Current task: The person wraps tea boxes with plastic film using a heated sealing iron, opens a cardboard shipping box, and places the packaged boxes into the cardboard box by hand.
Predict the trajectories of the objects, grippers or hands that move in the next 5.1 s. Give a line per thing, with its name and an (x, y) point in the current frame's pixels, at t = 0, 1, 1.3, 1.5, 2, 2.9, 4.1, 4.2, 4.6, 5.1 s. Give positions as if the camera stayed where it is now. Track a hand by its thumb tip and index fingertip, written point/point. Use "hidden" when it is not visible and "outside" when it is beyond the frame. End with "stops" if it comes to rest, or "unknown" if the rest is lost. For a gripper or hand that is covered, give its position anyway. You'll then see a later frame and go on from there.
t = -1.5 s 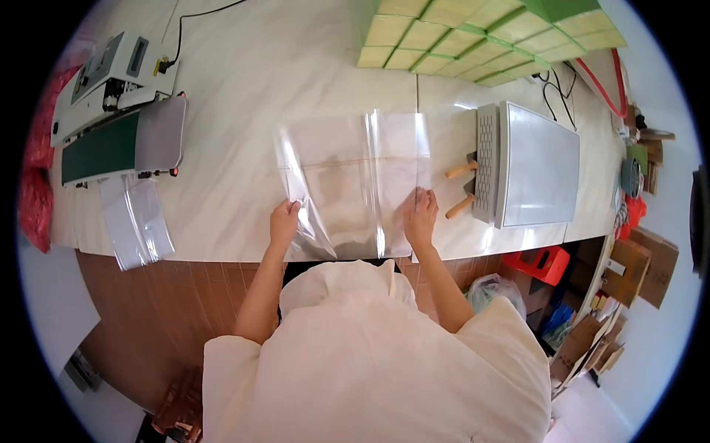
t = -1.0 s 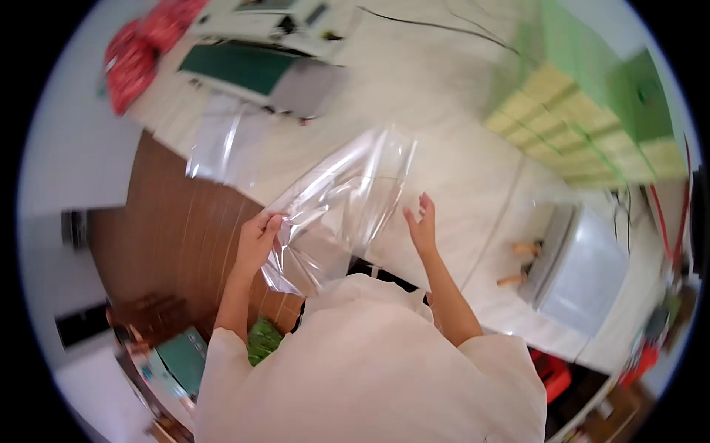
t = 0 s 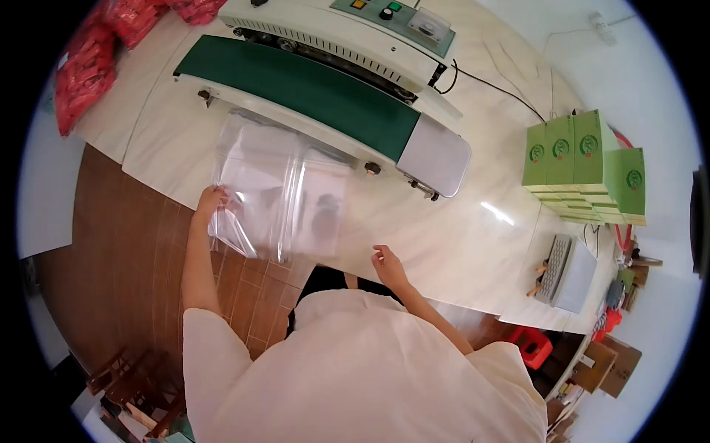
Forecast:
clear plastic film sleeve: (282, 194) (302, 211) stops
open cardboard shipping box: hidden (539, 426) (539, 426) (539, 426) (539, 426) (539, 426) (543, 425) (538, 423) (535, 428) (552, 415)
left hand: (223, 187)/(229, 189) (460, 273)/(470, 265) (468, 343)/(471, 337) (450, 363)/(453, 356) (488, 388)/(490, 383) (517, 346)/(515, 341) (556, 347)/(554, 346) (560, 350)/(559, 348) (574, 361)/(574, 358) (583, 360)/(582, 357)
right hand: (374, 257)/(376, 248) (419, 328)/(418, 328) (406, 374)/(402, 373) (418, 390)/(414, 388) (396, 396)/(393, 393) (496, 402)/(491, 402) (545, 423)/(545, 419) (538, 422)/(539, 420) (532, 423)/(532, 420) (542, 419)/(542, 416)

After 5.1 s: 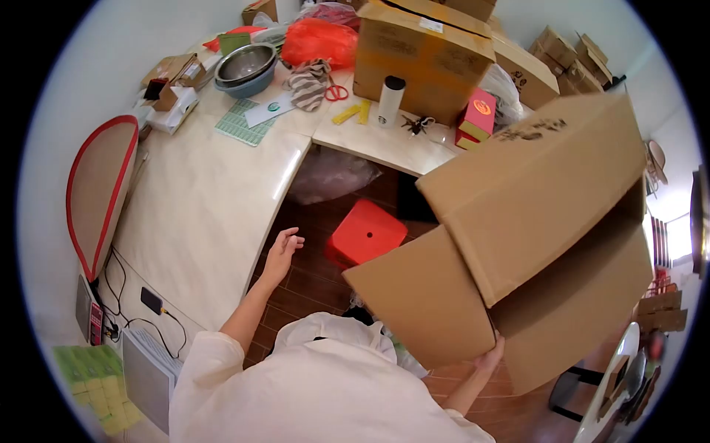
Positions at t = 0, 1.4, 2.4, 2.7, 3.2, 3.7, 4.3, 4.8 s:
open cardboard shipping box: (527, 238) (176, 248) (173, 260) (168, 258) (142, 247) stops
left hand: (296, 239)/(297, 231) (158, 346)/(170, 336) (175, 330)/(168, 332) (155, 332)/(153, 339) outside/(193, 440) outside unknown
right hand: (497, 333)/(490, 326) (222, 215)/(240, 197) (209, 205)/(201, 198) (202, 204)/(198, 187) (131, 381)/(120, 374) (104, 378)/(97, 370) (60, 357)/(64, 346) unknown

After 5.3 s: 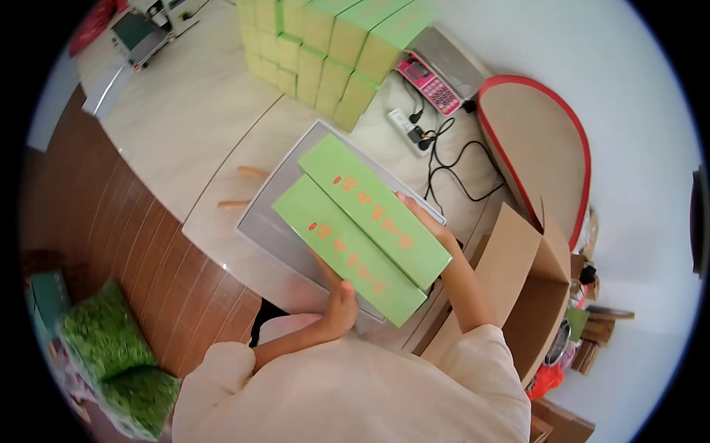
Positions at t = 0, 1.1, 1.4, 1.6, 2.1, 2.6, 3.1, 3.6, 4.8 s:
green tea box with yellow ends: (348, 250) (337, 256) (339, 256) (340, 255) (387, 288) (333, 248) (275, 224) (339, 250) (332, 246)
green tea box with yellow ends: (376, 210) (359, 222) (360, 221) (362, 220) (407, 255) (352, 211) (294, 184) (366, 216) (356, 213)
left hand: (345, 287)/(349, 264) (300, 185)/(306, 188) (301, 182)/(304, 187) (305, 182)/(306, 186) (348, 215)/(354, 223) (286, 176)/(291, 187) (224, 143)/(240, 160) (313, 168)/(314, 174) (296, 257)/(296, 245)
right hand: (394, 193)/(370, 193) (429, 254)/(428, 238) (429, 253)/(423, 238) (428, 251)/(421, 238) (481, 282)/(472, 268) (429, 235)/(421, 221) (368, 207)/(362, 197) (427, 259)/(422, 247) (330, 179)/(327, 174)

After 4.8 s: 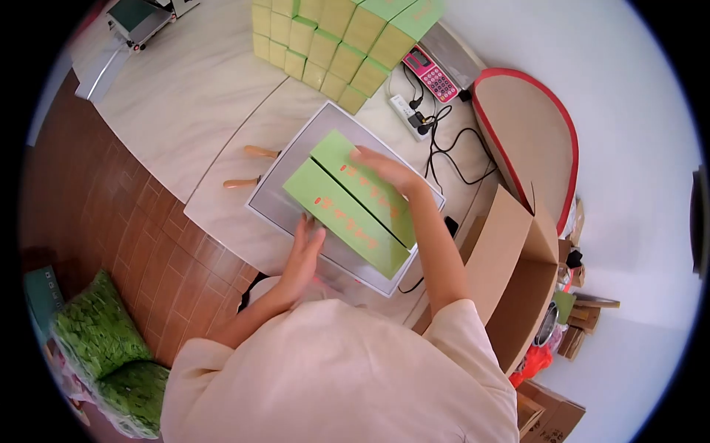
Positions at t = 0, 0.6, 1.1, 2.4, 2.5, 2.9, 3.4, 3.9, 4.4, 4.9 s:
green tea box with yellow ends: (346, 219) (407, 172) (385, 184) (402, 195) (402, 194) (401, 195) (399, 193) (380, 187) (380, 193) (350, 231)
green tea box with yellow ends: (369, 188) (435, 212) (423, 215) (437, 222) (437, 223) (437, 223) (435, 222) (422, 218) (425, 217) (374, 203)
left hand: (315, 229)/(311, 219) (378, 179)/(380, 152) (371, 190)/(367, 159) (425, 155)/(421, 158) (423, 154)/(420, 156) (428, 154)/(424, 157) (424, 151)/(422, 157) (354, 152)/(355, 150) (365, 188)/(361, 190) (356, 257)/(300, 220)
right hand: (351, 154)/(342, 151) (418, 249)/(439, 213) (457, 257)/(448, 226) (467, 205)/(465, 192) (467, 205)/(465, 192) (468, 205)/(464, 192) (467, 204)/(464, 191) (451, 231)/(440, 220) (402, 226)/(404, 216) (387, 182)/(371, 179)

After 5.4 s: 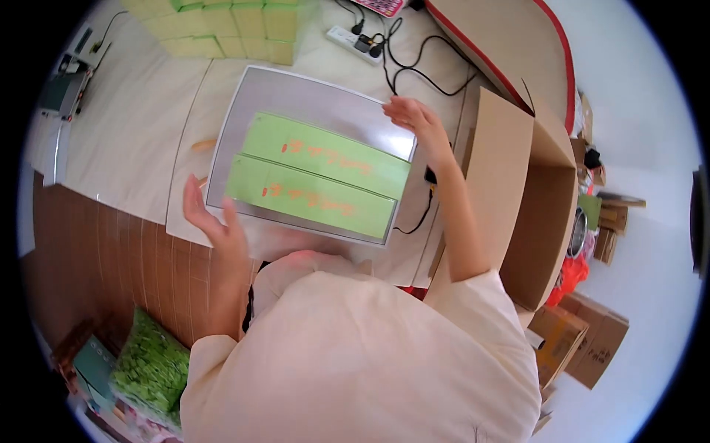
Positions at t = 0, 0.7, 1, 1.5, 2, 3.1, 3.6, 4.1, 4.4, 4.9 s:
green tea box with yellow ends: (312, 197) (366, 211) (319, 191) (231, 183) (336, 191) (274, 172) (298, 98) (297, 110) (297, 104) (297, 104)
green tea box with yellow ends: (326, 155) (380, 170) (333, 147) (238, 138) (357, 149) (300, 127) (379, 81) (369, 115) stops
left hand: (230, 196)/(190, 184) (288, 151)/(303, 155) (245, 139)/(263, 143) (152, 141)/(174, 146) (283, 116)/(288, 121) (244, 194)/(238, 176) (280, 150)/(247, 93) (224, 137)/(262, 91) (227, 164)/(249, 149) (240, 170)/(252, 164)
right hand: (402, 104)/(385, 102) (467, 190)/(452, 174) (419, 158)/(413, 147) (313, 138)/(315, 124) (422, 185)/(419, 172) (272, 84)/(279, 103) (404, 140)/(379, 92) (425, 170)/(398, 124) (433, 170)/(410, 136) (411, 171)/(387, 157)

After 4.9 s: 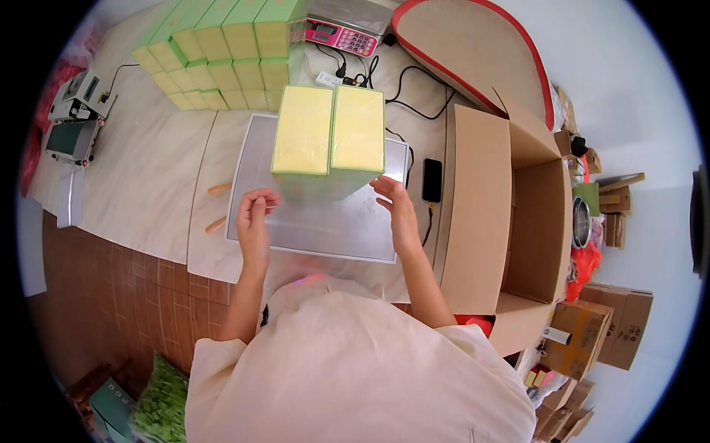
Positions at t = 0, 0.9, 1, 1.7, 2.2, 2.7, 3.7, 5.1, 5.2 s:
green tea box with yellow ends: (302, 137) (302, 137) (302, 137) (299, 139) (303, 250) (276, 262) (196, 262) (147, 289) (148, 290)
green tea box with yellow ends: (357, 136) (357, 136) (357, 136) (356, 137) (359, 245) (366, 279) (337, 226) (204, 257) (207, 258)
left hand: (259, 197)/(269, 193) (253, 184)/(263, 179) (254, 183)/(263, 178) (267, 132)/(272, 119) (303, 213)/(304, 202) (268, 237)/(290, 239) (164, 258)/(192, 234) (125, 304)/(139, 273) (125, 309)/(140, 278)
right hand: (401, 182)/(380, 176) (398, 174)/(376, 174) (397, 173)/(376, 173) (364, 146)/(358, 138) (369, 210)/(349, 206) (378, 270)/(398, 234) (367, 197)/(361, 175) (219, 253)/(187, 238) (221, 259)/(190, 244)

